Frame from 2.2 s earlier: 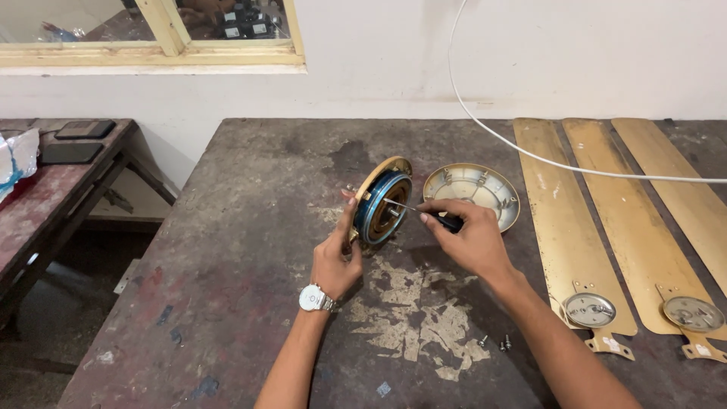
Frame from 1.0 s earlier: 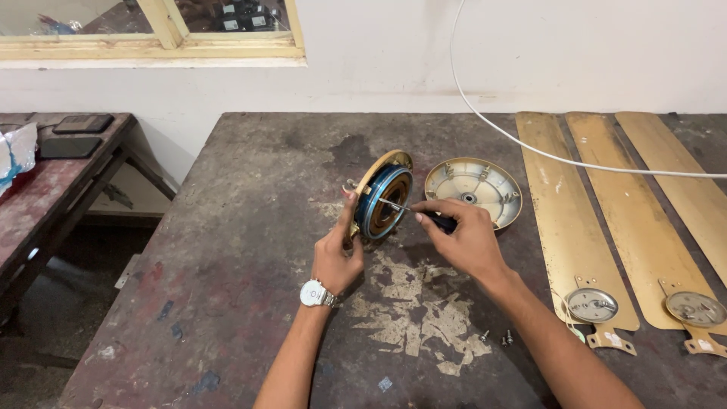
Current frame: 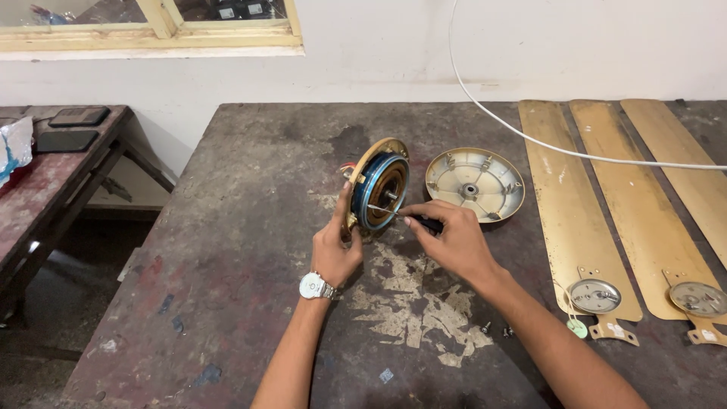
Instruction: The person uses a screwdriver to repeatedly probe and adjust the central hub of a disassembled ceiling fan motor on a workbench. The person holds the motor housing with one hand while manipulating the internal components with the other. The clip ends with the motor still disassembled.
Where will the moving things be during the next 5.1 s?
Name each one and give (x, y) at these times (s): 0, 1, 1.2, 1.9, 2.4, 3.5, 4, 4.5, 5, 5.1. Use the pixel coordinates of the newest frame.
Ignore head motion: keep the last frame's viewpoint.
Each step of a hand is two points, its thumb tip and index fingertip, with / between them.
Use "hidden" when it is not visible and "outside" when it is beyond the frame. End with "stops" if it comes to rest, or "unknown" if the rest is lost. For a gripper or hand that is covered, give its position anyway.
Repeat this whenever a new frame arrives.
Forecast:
black-handled screwdriver: (413, 219) (405, 235) (409, 232) (425, 215) (423, 221) (417, 214) (434, 191) (438, 198) (419, 225) (413, 229)
right hand: (411, 223)/(407, 211) (404, 241)/(398, 230) (408, 236)/(401, 227) (430, 220)/(428, 210) (428, 227)/(424, 217) (408, 219)/(400, 205) (428, 194)/(421, 180) (437, 202)/(432, 190) (419, 230)/(414, 219) (412, 235)/(406, 225)

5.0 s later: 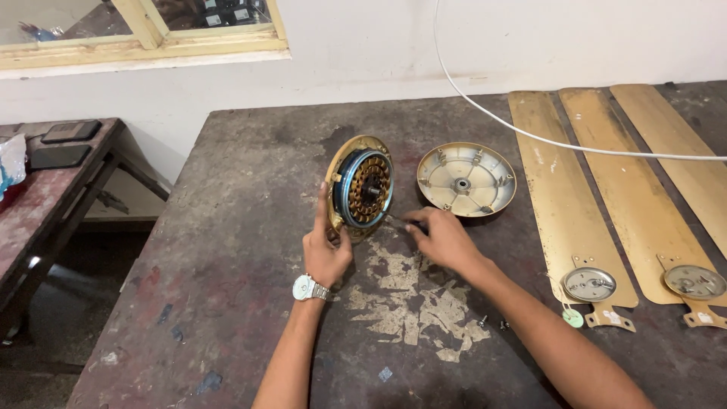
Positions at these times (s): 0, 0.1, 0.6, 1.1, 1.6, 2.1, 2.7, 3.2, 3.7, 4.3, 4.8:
black-handled screwdriver: (409, 223) (403, 227) (406, 217) (404, 213) (404, 211) (415, 202) (416, 199) (415, 199) (411, 217) (408, 212) (410, 207)
left hand: (341, 228)/(318, 183) (340, 227)/(319, 183) (340, 226)/(316, 182) (340, 227)/(319, 183) (341, 228)/(320, 184) (343, 230)/(323, 184) (344, 229)/(327, 184) (346, 232)/(332, 185) stops
right hand: (409, 228)/(404, 218) (402, 234)/(396, 223) (404, 223)/(394, 210) (402, 222)/(395, 207) (404, 219)/(396, 206) (416, 212)/(412, 197) (418, 208)/(410, 195) (415, 203)/(408, 188) (410, 221)/(403, 216) (409, 218)/(401, 207) (408, 211)/(403, 204)

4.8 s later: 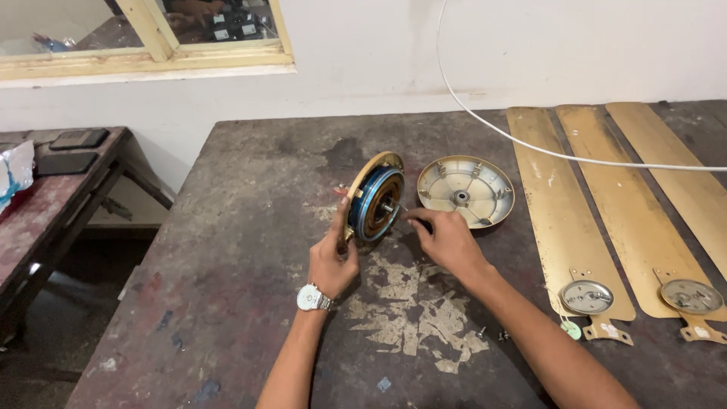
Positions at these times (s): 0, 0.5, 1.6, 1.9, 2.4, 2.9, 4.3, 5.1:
black-handled screwdriver: (413, 218) (416, 221) (434, 220) (431, 218) (427, 211) (425, 207) (417, 211) (409, 220)
right hand: (412, 222)/(406, 215) (413, 225)/(406, 219) (432, 227)/(425, 219) (430, 224)/(424, 217) (425, 218)/(418, 209) (423, 216)/(413, 204) (415, 221)/(406, 207) (405, 225)/(399, 212)

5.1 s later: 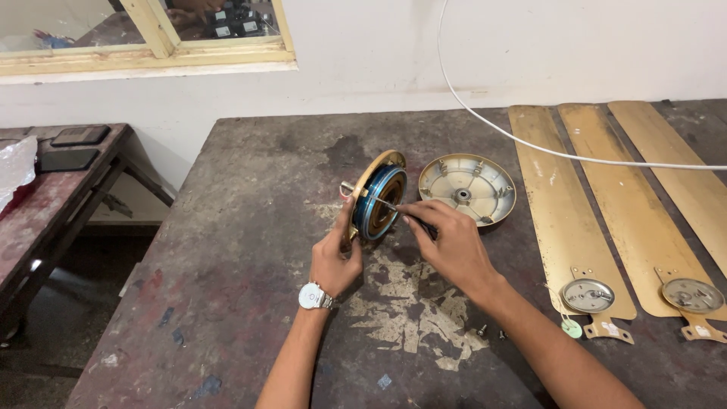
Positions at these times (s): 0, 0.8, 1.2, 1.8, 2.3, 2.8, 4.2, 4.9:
gold ceiling fan motor: (378, 198) (379, 198) (379, 198) (363, 196) (350, 201) (355, 209) (359, 219) (361, 212)
black-handled screwdriver: (411, 217) (399, 237) (398, 240) (404, 220) (397, 232) (393, 241) (407, 256) (399, 265)
left hand: (354, 241)/(346, 194) (354, 241)/(346, 193) (354, 240)/(346, 193) (358, 238)/(328, 191) (348, 236)/(303, 196) (345, 232)/(318, 209) (328, 220)/(303, 196) (350, 213)/(338, 197)
right hand: (407, 223)/(401, 209) (399, 245)/(391, 232) (397, 246)/(390, 234) (402, 227)/(397, 212) (393, 237)/(392, 231) (383, 253)/(390, 229) (404, 261)/(400, 258) (400, 262)/(396, 271)

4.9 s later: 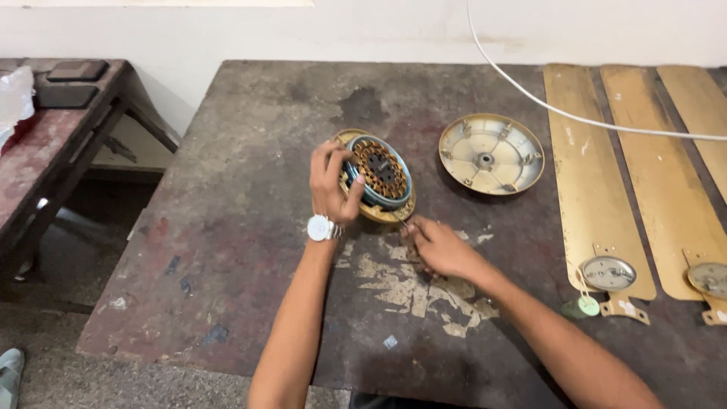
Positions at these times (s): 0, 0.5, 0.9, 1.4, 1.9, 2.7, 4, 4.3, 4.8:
gold ceiling fan motor: (375, 175) (373, 170) (375, 171) (374, 173) (373, 187) (351, 184) (363, 199) (363, 197) (387, 235)
black-handled screwdriver: (411, 233) (412, 223) (412, 225) (424, 215) (439, 195) (422, 224) (374, 183) (361, 175) (377, 202)
left hand: (362, 176)/(350, 157) (356, 166)/(342, 165) (354, 176)/(341, 167) (350, 168)/(337, 146) (365, 222)/(373, 190) (295, 166)/(302, 183) (317, 183)/(329, 197) (315, 183)/(327, 199) (361, 192)/(365, 196)
right hand: (413, 230)/(408, 239) (412, 222)/(406, 231) (413, 222)/(407, 232) (427, 218)/(421, 223) (442, 200)/(434, 208) (419, 225)/(415, 219) (372, 183)/(387, 168) (358, 181)/(369, 176) (376, 209)/(381, 174)

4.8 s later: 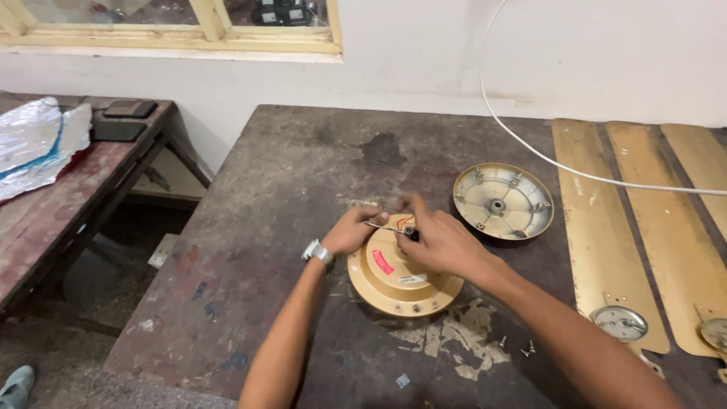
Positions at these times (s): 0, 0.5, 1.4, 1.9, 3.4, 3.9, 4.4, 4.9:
gold ceiling fan motor: (406, 264) (406, 212) (434, 220) (434, 223) (400, 213) (407, 216) (399, 227) (392, 195)
black-handled screwdriver: (400, 231) (405, 189) (424, 189) (425, 197) (397, 189) (404, 187) (395, 192) (384, 155)
left hand: (382, 223)/(384, 227) (459, 354)/(463, 349) (397, 194)/(393, 190) (399, 198)/(401, 200) (361, 214)/(352, 196) (364, 199)/(370, 183) (359, 219)/(370, 217) (494, 369)/(495, 363)
right hand: (399, 237)/(404, 206) (399, 190)/(414, 162) (420, 197)/(435, 139) (424, 205)/(436, 156) (404, 188)/(407, 161) (412, 191)/(410, 167) (404, 201)/(395, 178) (391, 158)/(389, 135)

